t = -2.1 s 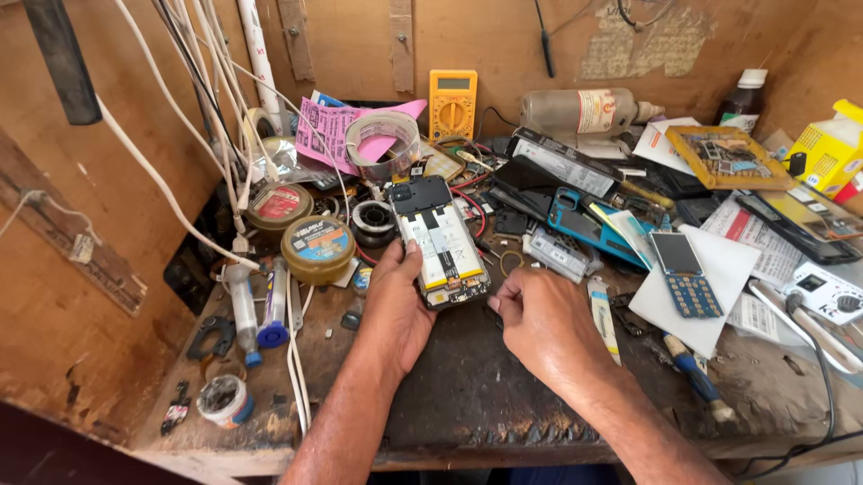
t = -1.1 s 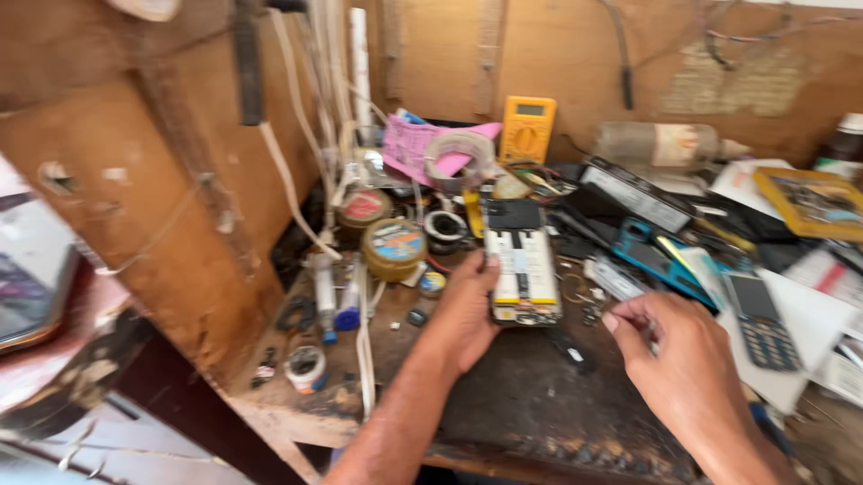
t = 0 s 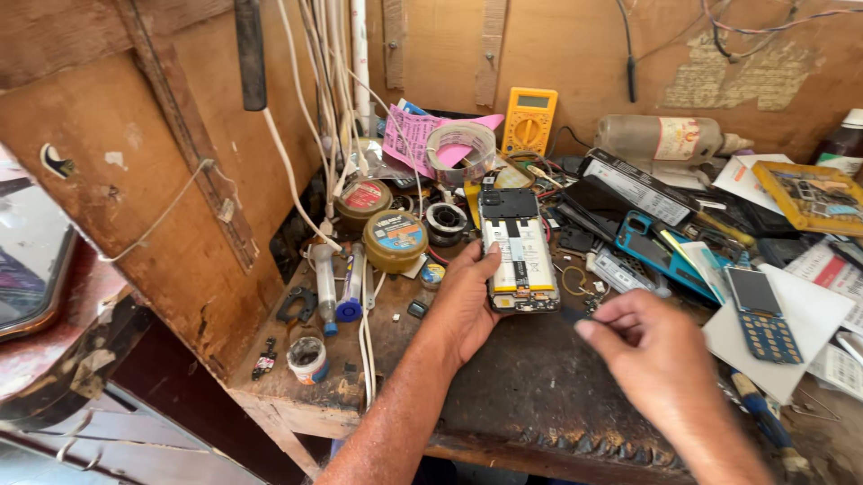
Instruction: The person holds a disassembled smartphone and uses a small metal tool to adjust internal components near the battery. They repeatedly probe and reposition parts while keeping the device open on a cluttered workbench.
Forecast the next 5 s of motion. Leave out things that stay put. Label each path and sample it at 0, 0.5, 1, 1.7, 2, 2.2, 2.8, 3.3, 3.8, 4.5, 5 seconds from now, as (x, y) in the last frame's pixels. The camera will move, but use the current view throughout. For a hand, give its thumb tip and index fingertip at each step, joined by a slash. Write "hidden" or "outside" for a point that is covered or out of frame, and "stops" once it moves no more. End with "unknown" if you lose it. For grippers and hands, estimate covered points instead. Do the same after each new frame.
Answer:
small black plastic phone speaker cover: (576, 317) (586, 291) (576, 286) (583, 278) (579, 307) (574, 308) (584, 285) (573, 286) (594, 295) (591, 301) (566, 281)
left hand: (496, 246)/(513, 236) (501, 251)/(516, 240) (501, 251)/(515, 237) (501, 251)/(515, 237) (501, 254)/(516, 239) (504, 253)/(517, 240) (500, 250)/(515, 239) (499, 251)/(513, 239) (501, 248)/(513, 234) (520, 269)/(520, 235) (489, 234)/(516, 232)
right hand: (581, 327)/(601, 322) (608, 301)/(604, 296) (591, 291)/(583, 282) (585, 285)/(579, 275) (588, 328)/(588, 306) (596, 345)/(582, 322) (597, 292)/(602, 276) (597, 287)/(594, 283) (618, 286)/(612, 285) (608, 297)/(594, 293) (584, 296)/(576, 279)

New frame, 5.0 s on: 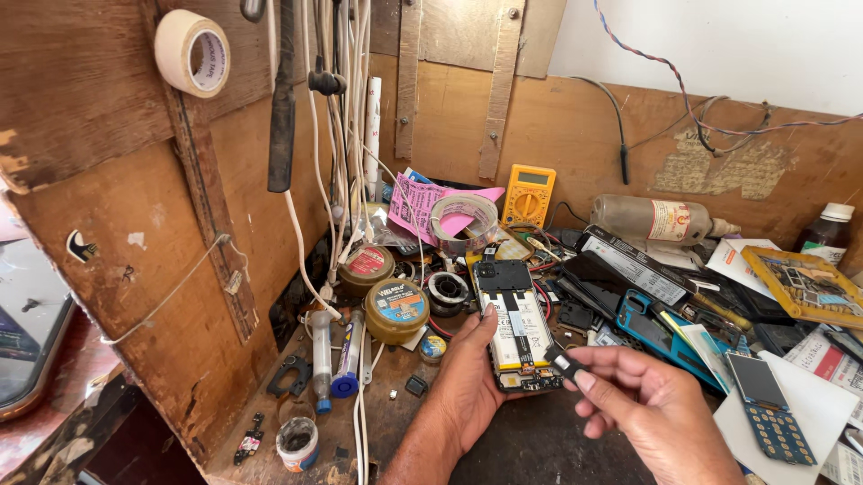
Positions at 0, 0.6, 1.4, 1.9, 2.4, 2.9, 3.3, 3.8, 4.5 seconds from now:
opened smartphone with exposed battery: (516, 326) (518, 326) (521, 327) (518, 326) (520, 327) (518, 325) (519, 325) (519, 325) (519, 281)
small black plastic phone speaker cover: (566, 366) (544, 373) (579, 358) (550, 372) (593, 365) (540, 373) (568, 380) (557, 375) (568, 307)
left hand: (488, 310)/(514, 309) (489, 310)/(516, 308) (491, 308)/(517, 308) (492, 309)/(518, 309) (491, 309)/(517, 306) (500, 316)/(518, 309) (494, 312)/(521, 309) (491, 311)/(519, 308) (496, 276)/(516, 263)
right hand: (584, 381)/(575, 361) (556, 388)/(550, 360) (586, 373)/(584, 350) (558, 389)/(558, 363) (607, 367)/(598, 363) (580, 369)/(573, 363) (583, 423)/(581, 402) (578, 415)/(577, 409) (595, 312)/(599, 301)

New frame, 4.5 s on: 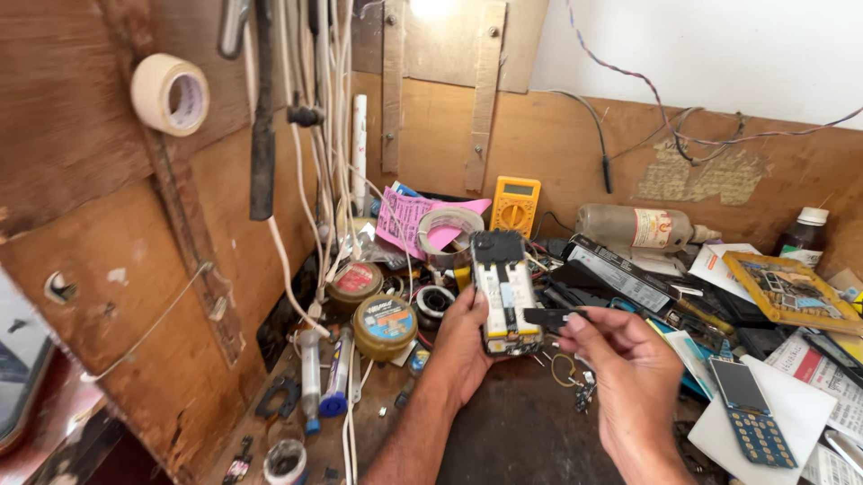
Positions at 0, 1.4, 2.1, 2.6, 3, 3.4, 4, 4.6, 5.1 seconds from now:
opened smartphone with exposed battery: (506, 292) (506, 299) (504, 301) (505, 300) (508, 298) (508, 302) (507, 302) (507, 307) (508, 315)
small black plastic phone speaker cover: (554, 318) (518, 347) (512, 353) (515, 350) (519, 350) (519, 353) (518, 353) (554, 345) (564, 321)
left hand: (483, 288)/(502, 274) (503, 318)/(509, 289) (511, 339)/(505, 294) (517, 339)/(503, 290) (521, 340)/(507, 289) (522, 341)/(507, 288) (509, 314)/(504, 287) (481, 287)/(509, 283) (457, 289)/(482, 288)
right hand: (580, 322)/(583, 311) (530, 342)/(542, 339) (528, 347)/(546, 342) (538, 341)/(552, 334) (540, 345)/(543, 341) (541, 347)/(543, 344) (546, 338)/(543, 340) (528, 354)/(560, 320) (560, 344)/(583, 310)

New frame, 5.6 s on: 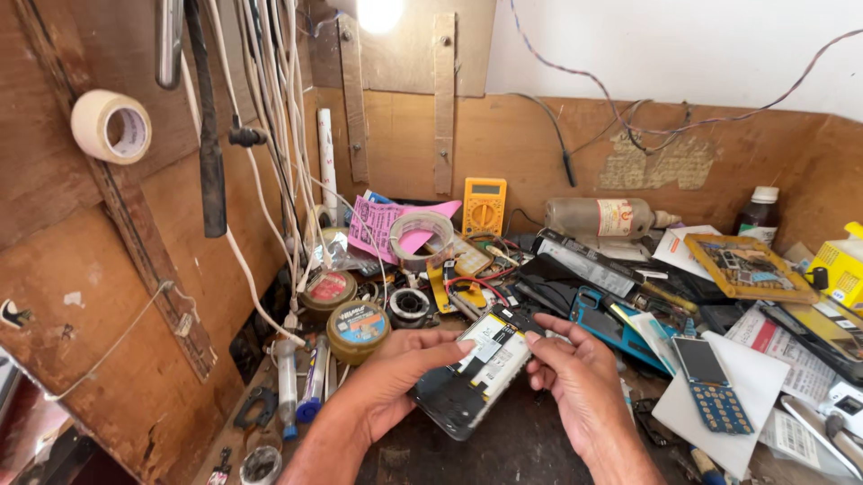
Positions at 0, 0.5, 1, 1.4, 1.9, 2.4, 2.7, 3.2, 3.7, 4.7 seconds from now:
opened smartphone with exposed battery: (480, 370) (490, 375) (488, 381) (486, 382) (485, 390) (487, 392) stops
small black plastic phone speaker cover: (518, 321) (514, 314) (501, 316) (492, 316) (488, 324) (487, 327) stops
left hand: (465, 345)/(476, 347) (488, 343)/(499, 327) (481, 349)/(489, 317) (466, 317)/(475, 314) (467, 318)/(475, 325) stops
right hand: (532, 338)/(533, 320) (534, 333)/(531, 321) (528, 331)/(525, 322) (514, 314)/(508, 323) (506, 323)/(501, 329) (497, 324)/(497, 329) (496, 323)/(499, 330) (515, 327)/(508, 333) (504, 326)/(507, 335) (493, 326)/(501, 336)

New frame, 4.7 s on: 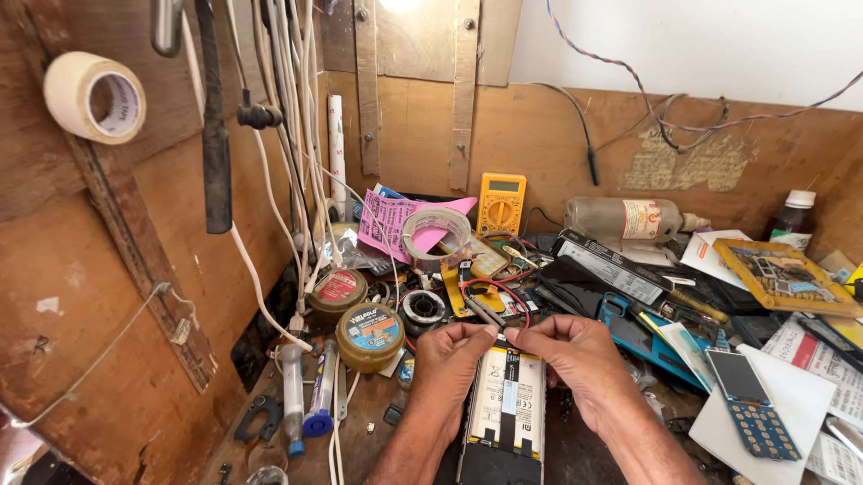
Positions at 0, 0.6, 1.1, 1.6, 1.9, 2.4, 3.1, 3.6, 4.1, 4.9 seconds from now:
left hand: (491, 328)/(496, 335) (506, 361)/(513, 334) (510, 367)/(509, 332) (508, 367)/(512, 334) (499, 345)/(510, 337) (487, 323)/(499, 337) (488, 324)/(496, 336) (479, 318)/(497, 332) (480, 324)/(495, 329) (490, 337)/(502, 328)
right hand: (515, 333)/(522, 344) (524, 325)/(520, 334) (504, 333)/(505, 342) (517, 326)/(512, 337) (533, 331)/(528, 330) (541, 340)/(531, 334) (536, 340)/(533, 348) (523, 342)/(519, 328) (520, 344)/(518, 328) (516, 346)/(524, 330)

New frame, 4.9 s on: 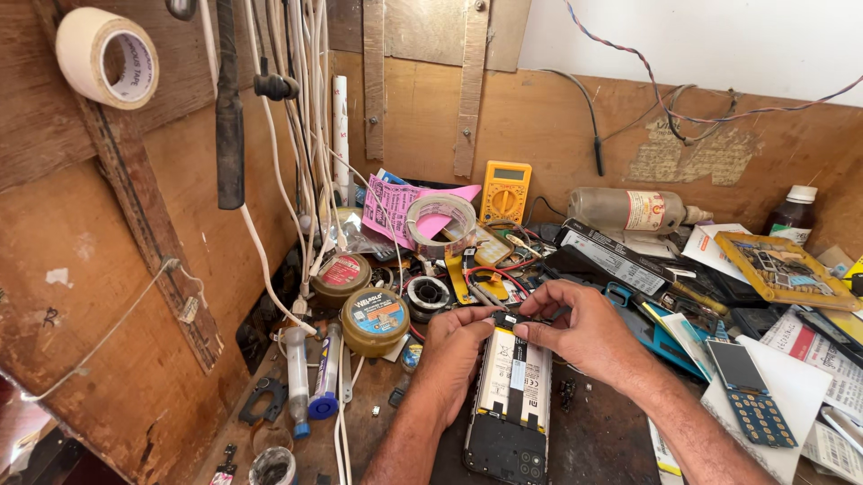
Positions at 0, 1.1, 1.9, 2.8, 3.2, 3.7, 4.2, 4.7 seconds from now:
small black plastic phone speaker cover: (519, 322) (545, 293) (556, 334) (523, 322) stops
right hand: (518, 332)/(526, 317) (555, 287)/(546, 293) (547, 345)/(552, 331) (528, 334)/(525, 315) stops

